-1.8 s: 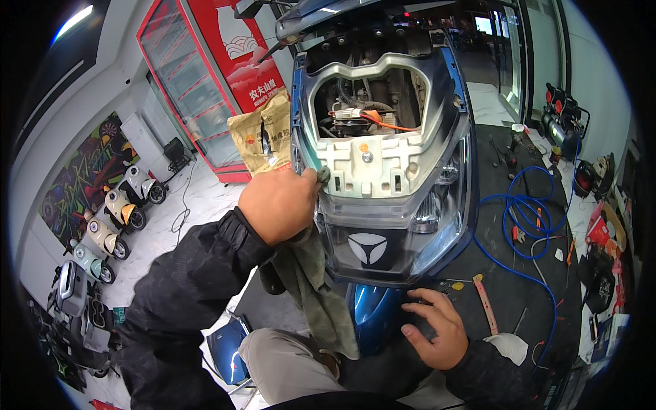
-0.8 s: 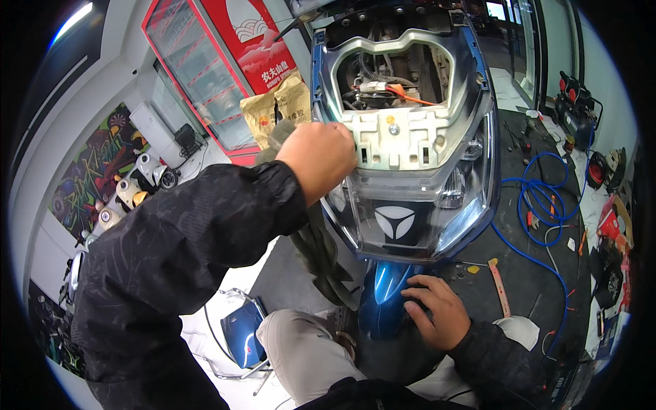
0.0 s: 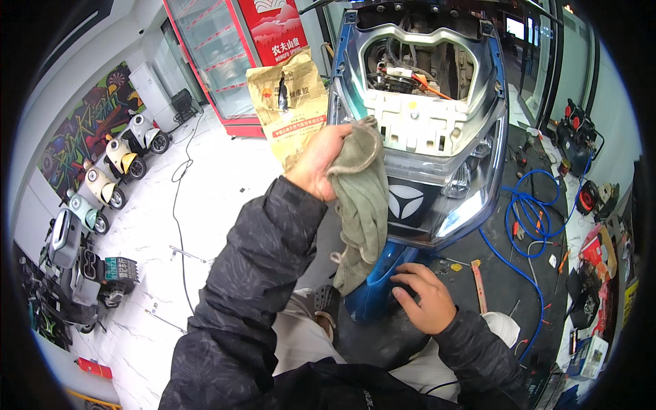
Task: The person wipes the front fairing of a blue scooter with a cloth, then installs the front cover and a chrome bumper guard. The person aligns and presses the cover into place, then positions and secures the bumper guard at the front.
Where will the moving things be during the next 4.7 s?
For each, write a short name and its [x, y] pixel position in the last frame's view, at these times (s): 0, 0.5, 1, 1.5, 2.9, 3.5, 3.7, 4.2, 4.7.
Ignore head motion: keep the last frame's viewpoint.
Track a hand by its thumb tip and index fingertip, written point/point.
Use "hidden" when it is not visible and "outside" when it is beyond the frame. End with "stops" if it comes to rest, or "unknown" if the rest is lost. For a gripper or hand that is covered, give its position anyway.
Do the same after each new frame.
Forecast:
olive green cloth: [360, 200] [339, 222] [339, 224] [337, 226] [335, 215] [356, 250] [354, 248] [355, 264] [373, 240]
left hand: [353, 127]/[372, 133] [316, 185]/[335, 188] [318, 198]/[336, 198] [320, 202]/[335, 200] [338, 143]/[332, 145] [343, 239]/[350, 240] [347, 252]/[356, 252] [338, 253]/[346, 251] [364, 225]/[361, 207]
right hand: [397, 293]/[397, 280] [408, 320]/[407, 313] [390, 322]/[391, 318] [395, 331]/[398, 332] [388, 318]/[399, 322] [394, 321]/[404, 325] [395, 317]/[404, 322] [392, 322]/[400, 321] [393, 319]/[406, 319]

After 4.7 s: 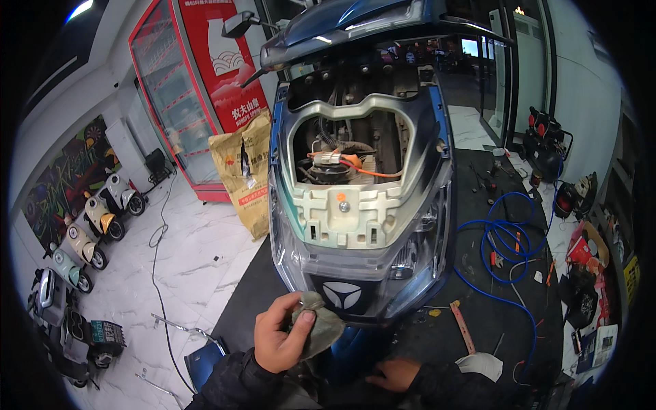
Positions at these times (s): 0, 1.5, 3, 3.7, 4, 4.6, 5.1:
olive green cloth: [320, 328] [339, 298] [317, 309] [321, 338] [331, 339] [329, 256] [354, 303]
left hand: [309, 317]/[306, 298] [329, 272]/[323, 257] [340, 239]/[339, 229] [349, 274]/[363, 248] [362, 253]/[365, 233] [379, 256]/[370, 255] [366, 223]/[355, 218]
right hand: [366, 381]/[381, 377] [376, 387]/[385, 379] [379, 386]/[385, 377] [374, 382]/[378, 372] [372, 383]/[376, 372] [374, 390]/[378, 380] [378, 398]/[380, 386]

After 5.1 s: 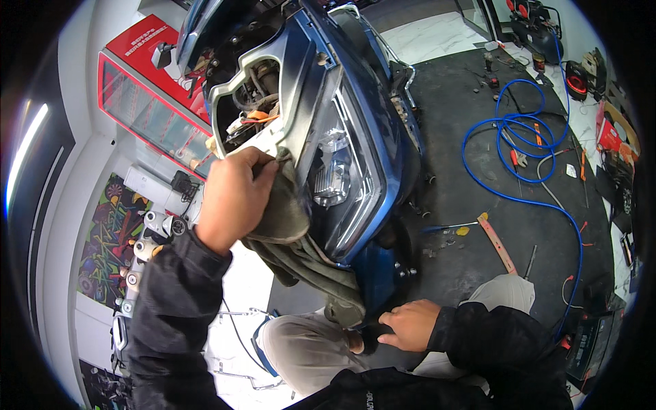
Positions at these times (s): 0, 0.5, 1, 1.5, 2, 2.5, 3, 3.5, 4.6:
olive green cloth: [292, 241] [311, 267] [337, 275] [327, 282] [338, 289] [355, 303] [363, 299] [381, 296] [235, 149]
left hand: [274, 164]/[267, 164] [300, 162]/[294, 160] [295, 163]/[293, 164] [298, 253]/[297, 249] [332, 297]/[333, 289] [313, 294]/[315, 286] [346, 299]/[348, 281] [373, 301]/[373, 287] [344, 300]/[347, 291]
right hand: [382, 339]/[389, 325] [389, 344]/[395, 328] [396, 335]/[399, 323] [414, 331]/[415, 319] [407, 326]/[415, 317] [386, 323]/[396, 317] [359, 330]/[367, 288] [373, 309]/[373, 286] [274, 162]/[249, 140]

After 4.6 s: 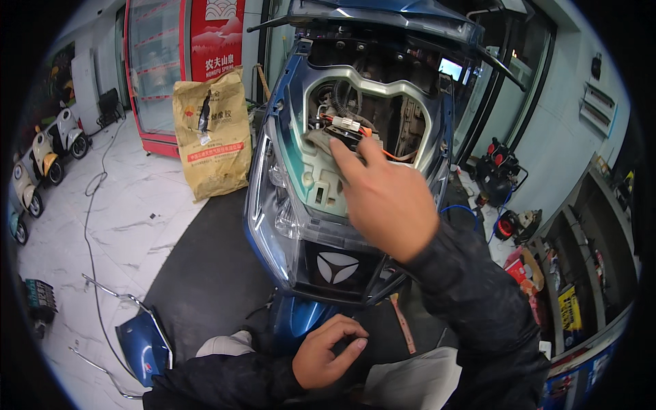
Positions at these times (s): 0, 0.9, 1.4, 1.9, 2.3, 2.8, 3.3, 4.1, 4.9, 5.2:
olive green cloth: [323, 141] [424, 259] [362, 316] [330, 313] [333, 323] [368, 295] [360, 292] [282, 263] [281, 231] [284, 237]
thin green-handled screwdriver: hidden hidden hidden hidden hidden [404, 275] [431, 260] [465, 238] [463, 242] [456, 240]
left hand: [362, 344]/[363, 335] [375, 371]/[378, 363] [348, 328]/[348, 299] [333, 324]/[331, 307] [338, 313]/[336, 302] [371, 271]/[370, 253] [329, 248]/[336, 240] [311, 154]/[306, 138] [293, 168]/[298, 147] [297, 170]/[304, 148]
right hand: [362, 189]/[351, 149] [421, 195]/[410, 160] [370, 326]/[367, 287] [337, 335]/[343, 297] [353, 314]/[349, 286] [389, 269]/[385, 246] [402, 257]/[399, 245] [471, 236]/[460, 228] [467, 240]/[455, 233] [459, 240]/[447, 232]

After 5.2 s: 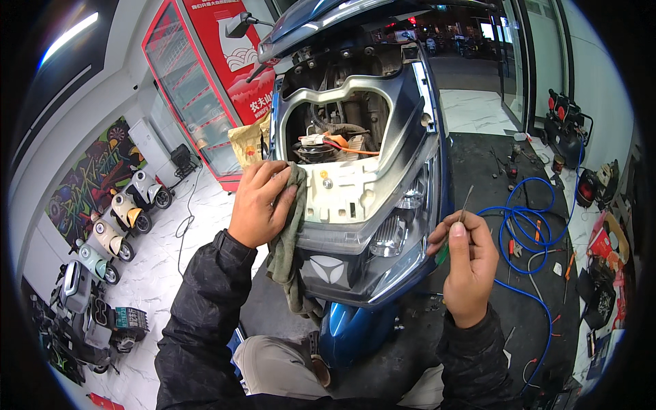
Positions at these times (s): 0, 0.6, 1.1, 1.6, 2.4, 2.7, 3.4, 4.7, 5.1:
olive green cloth: [288, 246] [290, 245] [280, 249] [290, 237] [299, 241] [301, 239] [302, 245] [310, 256] [307, 243]
thin green-handled screwdriver: [455, 228] [454, 225] [452, 223] [452, 216] [309, 183] [316, 180] [319, 181] [331, 183] [318, 181]
left hand: [289, 190]/[290, 171] [288, 187]/[296, 172] [259, 191]/[268, 184] [289, 170]/[289, 166] [296, 179]/[298, 168] [301, 186]/[301, 174] [302, 197]/[300, 189] [312, 207]/[310, 198] [299, 184]/[297, 180]
right hand: [457, 227]/[445, 220] [454, 224]/[442, 218] [454, 219]/[441, 213] [453, 213]/[441, 208] [322, 190]/[317, 181] [331, 190]/[324, 182] [332, 193]/[324, 182] [344, 194]/[337, 181] [336, 193]/[327, 184]

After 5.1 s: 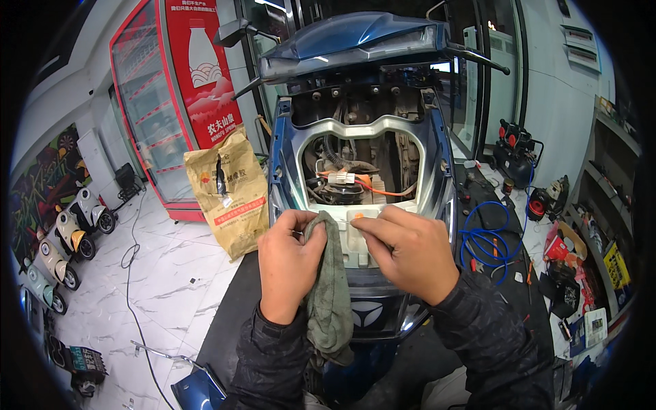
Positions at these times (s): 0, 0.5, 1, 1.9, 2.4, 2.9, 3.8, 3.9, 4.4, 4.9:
olive green cloth: [330, 289] [326, 289] [330, 286] [335, 292] [340, 303] [301, 283] [304, 276] [302, 277] [303, 261] [317, 267]
thin green-handled screwdriver: [351, 223] [334, 222] [359, 214] [353, 221] [367, 226] [371, 211] [501, 293] [497, 293] [464, 252] [334, 211]
left hand: [318, 225]/[311, 220] [313, 222]/[308, 216] [319, 217]/[312, 211] [337, 226]/[333, 212] [349, 229]/[350, 216] [269, 201]/[266, 195] [310, 215]/[304, 210] [308, 215]/[301, 210] [298, 202]/[291, 193] [320, 204]/[307, 198]
right hand: [371, 236]/[362, 227] [351, 238]/[344, 228] [372, 226]/[365, 217] [368, 231]/[360, 222] [384, 235]/[376, 226] [392, 227]/[383, 212] [501, 299]/[500, 294] [497, 299]/[495, 293] [474, 263]/[469, 251] [356, 217]/[339, 212]

